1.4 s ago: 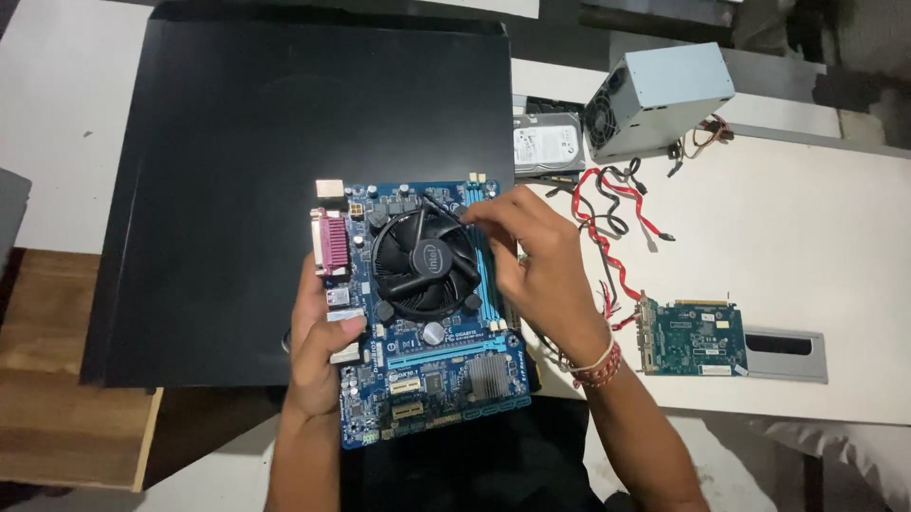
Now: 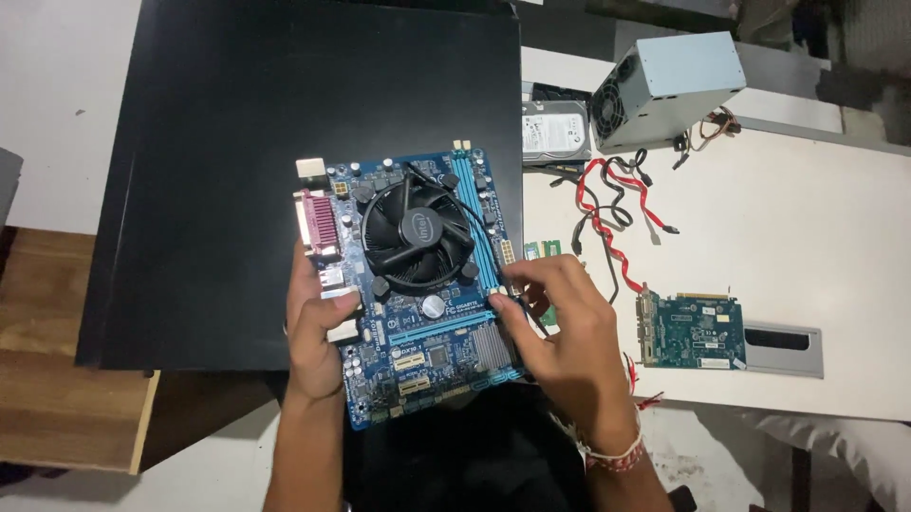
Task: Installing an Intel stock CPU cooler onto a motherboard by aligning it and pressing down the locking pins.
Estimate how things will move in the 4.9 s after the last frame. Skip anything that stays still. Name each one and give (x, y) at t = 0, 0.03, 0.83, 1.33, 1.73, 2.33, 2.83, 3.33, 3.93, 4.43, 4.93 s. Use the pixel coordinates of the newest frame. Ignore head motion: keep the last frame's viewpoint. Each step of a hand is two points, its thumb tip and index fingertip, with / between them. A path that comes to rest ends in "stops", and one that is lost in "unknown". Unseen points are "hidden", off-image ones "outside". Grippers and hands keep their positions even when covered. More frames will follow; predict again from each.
left hand: (348, 296)/(337, 210) (348, 296)/(340, 210) (352, 297)/(339, 212) (353, 297)/(343, 218) (356, 297)/(343, 217) (355, 296)/(343, 215) (369, 305)/(353, 212) stops
right hand: (495, 302)/(502, 270) (495, 302)/(502, 270) (481, 302)/(486, 298) (434, 334)/(445, 307) (444, 312)/(443, 297) (437, 294)/(437, 297) (447, 310)/(436, 316) (428, 313)/(411, 316) (404, 304)/(396, 295) (391, 309)/(386, 300) (403, 312)/(400, 305)

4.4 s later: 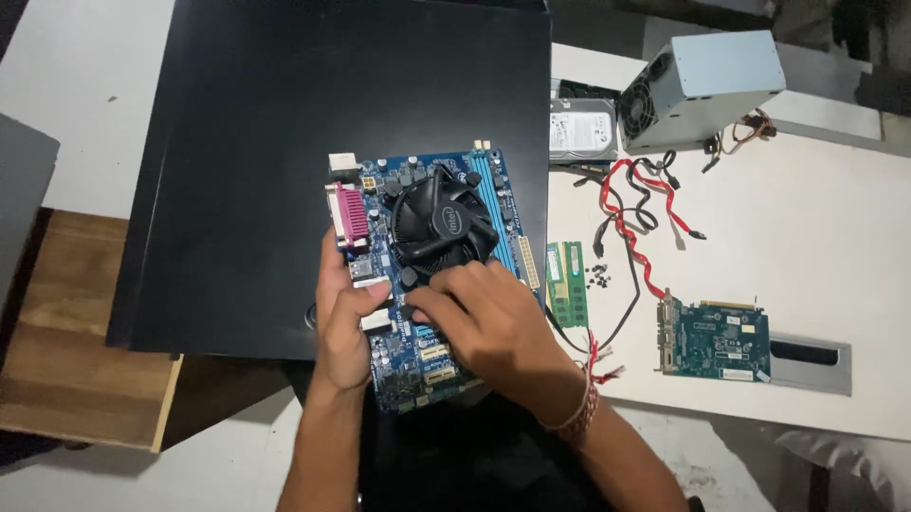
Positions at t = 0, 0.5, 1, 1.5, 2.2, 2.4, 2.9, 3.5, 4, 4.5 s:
right hand: (413, 305)/(408, 295) (425, 309)/(422, 301) (426, 306)/(416, 299) (423, 298)/(408, 296) stops

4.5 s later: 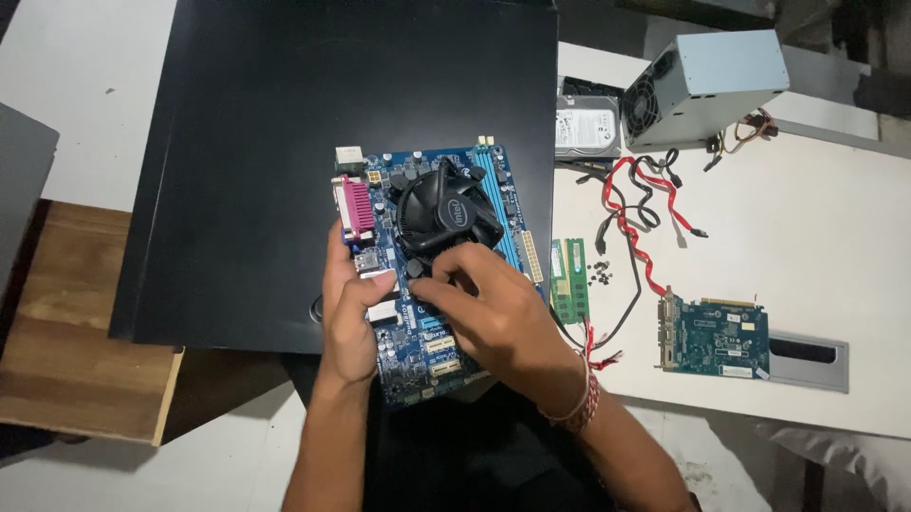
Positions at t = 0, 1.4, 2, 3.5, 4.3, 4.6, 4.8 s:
left hand: (398, 282)/(382, 200) (378, 280)/(361, 204) (373, 292)/(361, 204) (367, 296)/(356, 210) (400, 310)/(379, 207) (408, 307)/(380, 208) (400, 311)/(380, 212)
right hand: (431, 288)/(416, 291) (411, 304)/(398, 307) (431, 320)/(401, 307) (559, 320)/(551, 295) (530, 297)/(535, 270) stops

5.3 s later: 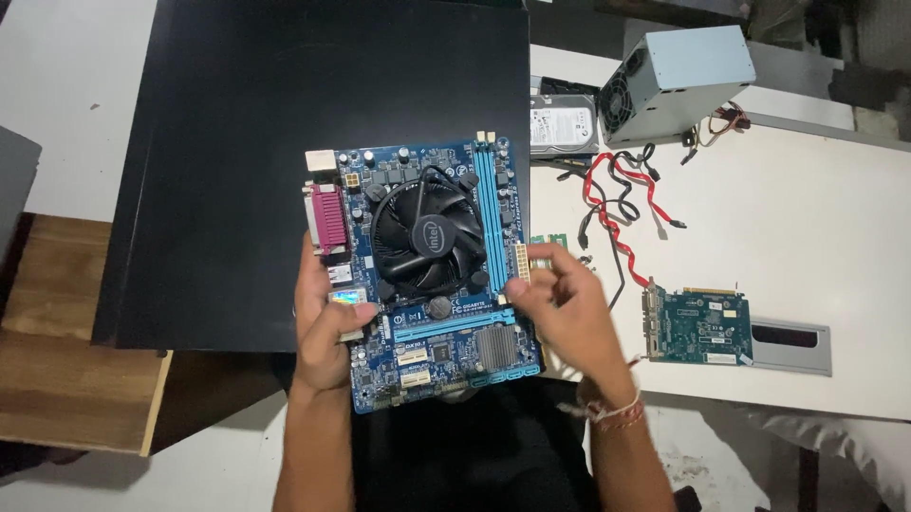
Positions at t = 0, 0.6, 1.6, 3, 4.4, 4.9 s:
blue motherboard with black Intel CPU cooler: (426, 273) (431, 278) (424, 266) (423, 237) (415, 239) (431, 247)
left hand: (372, 316)/(353, 216) (370, 311)/(359, 210) (371, 303)/(345, 205) (400, 302)/(368, 225) (369, 270)/(374, 226) (343, 276)/(372, 234)
right hand: (511, 292)/(519, 265) (498, 153)/(483, 139) (588, 314)/(588, 303) (571, 284)/(590, 237) (471, 239)/(478, 222) (483, 262)/(472, 221)

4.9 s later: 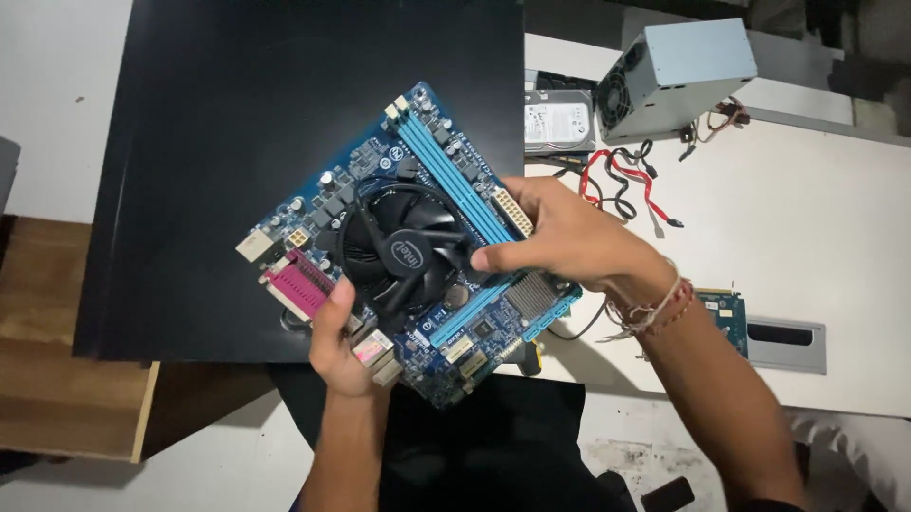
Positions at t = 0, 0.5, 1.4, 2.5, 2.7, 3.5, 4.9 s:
blue motherboard with black Intel CPU cooler: (420, 252) (417, 251) (397, 248) (446, 281) (450, 286) (460, 294) (459, 294)
left hand: (329, 282)/(360, 237) (336, 278)/(368, 236) (326, 271)/(344, 232) (386, 284)/(385, 254) (386, 282)/(380, 284) (391, 285)/(382, 269) (397, 287)/(378, 232)
right hand: (473, 270)/(462, 225) (476, 263)/(462, 213) (452, 248)/(463, 222) (394, 203)/(400, 211) (400, 209)/(397, 214) (408, 221)/(408, 223) (380, 225)/(396, 212)

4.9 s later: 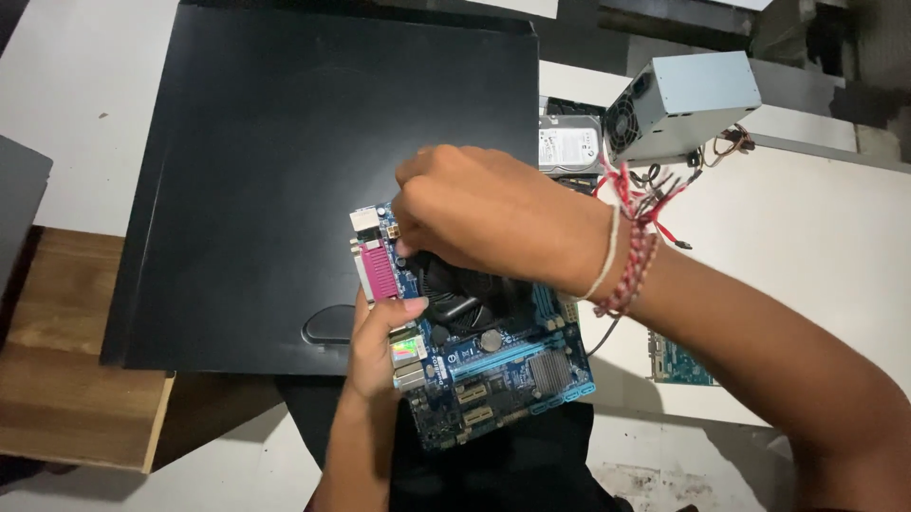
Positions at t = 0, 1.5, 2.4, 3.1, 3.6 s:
blue motherboard with black Intel CPU cooler: (475, 311) (469, 308) (442, 286) (445, 279) (449, 280)
left hand: (417, 304)/(398, 250) (396, 305)/(404, 280) (354, 293)/(367, 263) (360, 289)/(396, 253) (380, 293)/(391, 255)
right hand: (406, 244)/(421, 232) (500, 222)/(486, 207) (604, 323)/(602, 314) (572, 330)/(585, 309) (561, 317)/(579, 308)

